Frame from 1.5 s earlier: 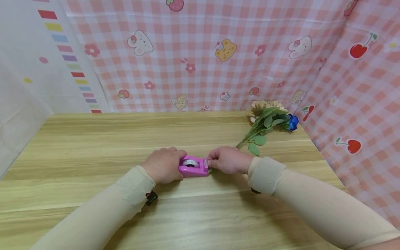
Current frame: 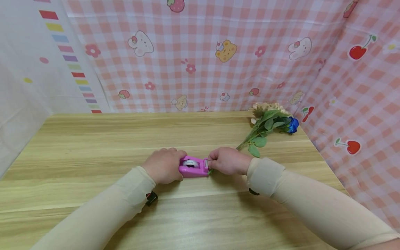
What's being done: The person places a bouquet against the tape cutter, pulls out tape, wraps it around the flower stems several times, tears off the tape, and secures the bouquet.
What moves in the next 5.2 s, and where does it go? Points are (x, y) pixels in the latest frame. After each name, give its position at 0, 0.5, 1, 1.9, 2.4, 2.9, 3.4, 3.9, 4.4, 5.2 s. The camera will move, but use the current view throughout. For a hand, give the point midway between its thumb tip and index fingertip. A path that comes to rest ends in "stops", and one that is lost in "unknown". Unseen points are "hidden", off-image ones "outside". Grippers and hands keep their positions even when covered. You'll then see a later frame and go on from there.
right hand: (207, 165) (208, 164) (207, 165) (209, 165) (209, 165) (211, 165) (211, 167) (213, 166) (223, 166) (223, 179)

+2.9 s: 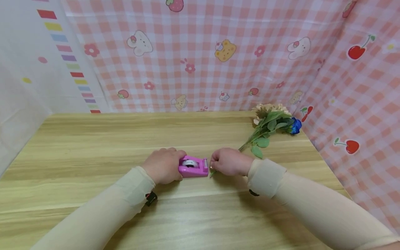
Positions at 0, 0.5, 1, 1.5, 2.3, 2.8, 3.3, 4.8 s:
bouquet of blue and cream flowers: (263, 131) (264, 130) (264, 131) (264, 131) (264, 131) (264, 131) (263, 131) (233, 134)
right hand: (211, 165) (211, 167) (212, 166) (222, 166) (223, 179) (220, 177) (219, 176) (229, 160)

